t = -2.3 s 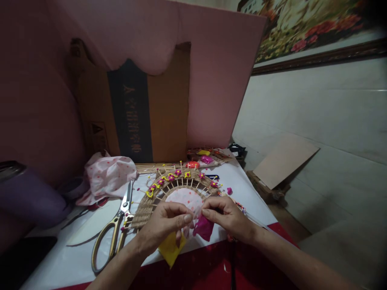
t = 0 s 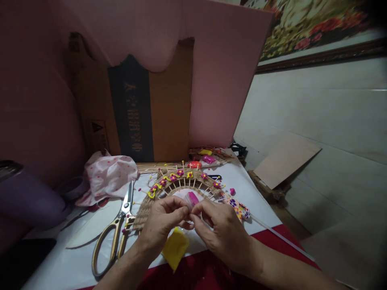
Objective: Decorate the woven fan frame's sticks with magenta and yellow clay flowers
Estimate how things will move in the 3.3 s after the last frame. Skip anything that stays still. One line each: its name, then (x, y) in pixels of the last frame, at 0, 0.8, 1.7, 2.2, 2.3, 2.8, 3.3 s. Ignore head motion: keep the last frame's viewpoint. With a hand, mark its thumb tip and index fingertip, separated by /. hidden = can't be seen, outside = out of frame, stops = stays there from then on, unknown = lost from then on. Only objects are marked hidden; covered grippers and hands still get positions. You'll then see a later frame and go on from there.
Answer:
magenta clay in clear plastic bag: (193, 203) (194, 211) (194, 214) (194, 218) (194, 218) (195, 219) (197, 217)
left hand: (192, 208)/(189, 213) (195, 210)/(193, 215) (199, 214)/(194, 221) (199, 213)/(196, 218) (199, 213)/(196, 219) (200, 213)/(196, 219) (200, 215)/(194, 222)
right hand: (195, 216)/(195, 220) (198, 202)/(200, 216) (199, 219)/(195, 226) (199, 213)/(197, 229) (199, 215)/(197, 229) (198, 216)/(196, 230) (201, 215)/(202, 227)

